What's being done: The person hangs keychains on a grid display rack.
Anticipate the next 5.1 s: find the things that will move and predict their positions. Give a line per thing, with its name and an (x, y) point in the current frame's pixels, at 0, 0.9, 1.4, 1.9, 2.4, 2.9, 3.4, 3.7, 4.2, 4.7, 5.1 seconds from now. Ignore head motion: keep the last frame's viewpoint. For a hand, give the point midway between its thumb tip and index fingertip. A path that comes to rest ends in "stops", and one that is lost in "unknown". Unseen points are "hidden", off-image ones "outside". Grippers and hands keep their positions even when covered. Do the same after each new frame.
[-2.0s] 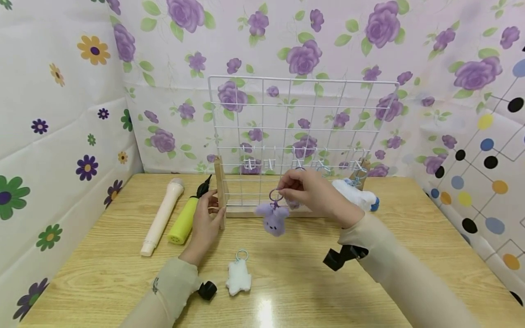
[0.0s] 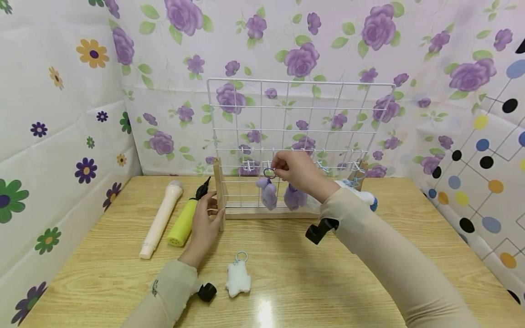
right hand: (271, 171) (270, 182) (265, 202) (254, 223) (247, 243) (241, 250) (239, 253) (240, 253) (241, 253) (244, 250) (247, 247)

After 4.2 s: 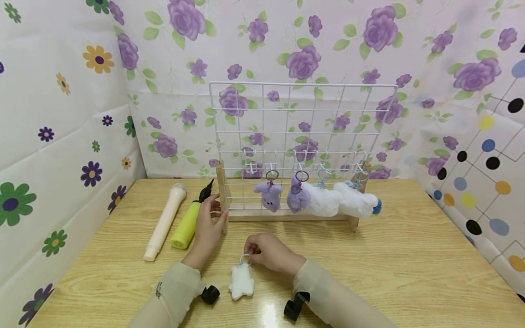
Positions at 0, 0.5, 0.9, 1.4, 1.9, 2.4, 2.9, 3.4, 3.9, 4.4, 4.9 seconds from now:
white plush keychain: (241, 280) (241, 280) (243, 282) (246, 274) (252, 246) (260, 214) (256, 198) (256, 196) (255, 194) (253, 196) hidden
right hand: (244, 255) (247, 252) (250, 249) (252, 241) (254, 216) (260, 186) (257, 172) (255, 170) stops

